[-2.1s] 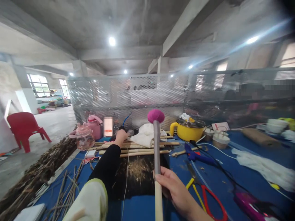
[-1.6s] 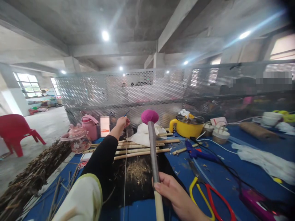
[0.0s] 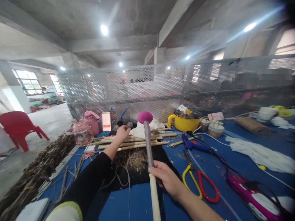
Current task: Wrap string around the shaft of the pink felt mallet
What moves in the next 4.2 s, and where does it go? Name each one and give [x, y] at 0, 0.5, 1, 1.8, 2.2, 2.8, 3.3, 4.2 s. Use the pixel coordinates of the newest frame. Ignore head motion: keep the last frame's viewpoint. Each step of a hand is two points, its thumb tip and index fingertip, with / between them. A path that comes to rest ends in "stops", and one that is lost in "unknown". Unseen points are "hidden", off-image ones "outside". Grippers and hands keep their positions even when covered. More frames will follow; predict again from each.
pink felt mallet with wooden shaft: [150, 163] [143, 175] [140, 178] [135, 180] [139, 178] [142, 177] [142, 176] [138, 179]
thin grey string: [128, 172] outside outside outside outside outside outside outside
left hand: [130, 129]/[128, 129] [153, 192]/[146, 169] [146, 193]/[148, 176] [149, 189]/[139, 169] [148, 197]/[138, 166] [146, 191]/[146, 192] [147, 192]/[142, 182] [143, 186]/[142, 184]
right hand: [147, 168]/[150, 173] [140, 175]/[140, 176] [143, 177]/[143, 178] [136, 180]/[137, 180] [142, 181]/[142, 180] [144, 181]/[140, 176] [144, 179]/[140, 174] [138, 179]/[139, 180]

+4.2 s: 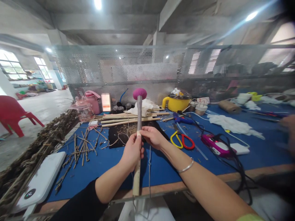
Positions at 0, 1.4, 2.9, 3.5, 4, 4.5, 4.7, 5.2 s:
thin grey string: [150, 172] [152, 170] [153, 171] [155, 172] [154, 172] [153, 172] [155, 168] [152, 168]
left hand: [143, 134]/[142, 136] [145, 135]/[143, 132] [143, 135]/[138, 132] [142, 137]/[138, 130] [143, 136]/[139, 129] [145, 138]/[140, 138] [144, 131]/[142, 135] [138, 128]/[138, 133]

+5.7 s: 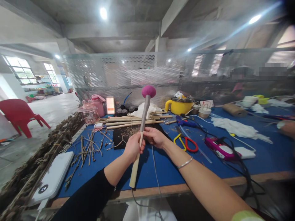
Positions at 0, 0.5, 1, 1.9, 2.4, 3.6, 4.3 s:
thin grey string: [156, 172] [155, 170] [155, 169] [155, 160] [155, 157] [159, 166] [161, 172]
left hand: [142, 132]/[144, 139] [144, 132]/[143, 136] [144, 135]/[141, 135] [145, 131]/[145, 138] [139, 130]/[141, 139] [139, 129]/[144, 141] [148, 134]/[145, 140]

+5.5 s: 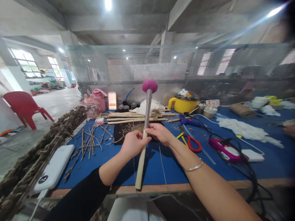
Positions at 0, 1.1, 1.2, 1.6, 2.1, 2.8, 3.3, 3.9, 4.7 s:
left hand: [152, 138]/[143, 141] [151, 135]/[147, 140] [152, 138]/[144, 141] [152, 134]/[149, 141] [153, 139]/[150, 142] [153, 138]/[150, 141] [153, 139]/[146, 140] [152, 139]/[145, 140] unknown

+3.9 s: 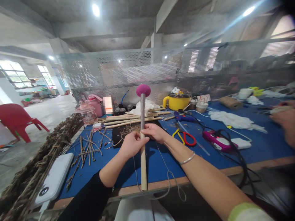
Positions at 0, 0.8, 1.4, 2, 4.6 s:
pink felt mallet with wooden shaft: [142, 132] [141, 133] [141, 133] [142, 132] [123, 124]
thin grey string: [166, 169] [164, 168] [162, 166] [162, 166] [146, 157]
right hand: [141, 132]/[142, 132] [141, 132]/[143, 134] [141, 130]/[143, 133] [140, 130]/[141, 132] [129, 105]/[130, 105]

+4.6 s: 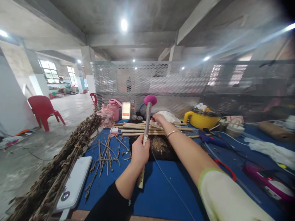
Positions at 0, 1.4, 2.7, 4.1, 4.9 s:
pink felt mallet with wooden shaft: [146, 136] [145, 135] [154, 142] [161, 143] [165, 145]
thin grey string: [168, 181] [174, 191] [174, 189] [177, 190] [178, 194]
left hand: [148, 140]/[148, 136] [147, 140]/[147, 137] [155, 148]/[156, 140] [164, 150]/[161, 140] [171, 151]/[166, 150]
right hand: [149, 115]/[150, 115] [215, 153]/[209, 147] [161, 147]/[160, 150] [167, 141]/[164, 143] [164, 145]/[165, 148]

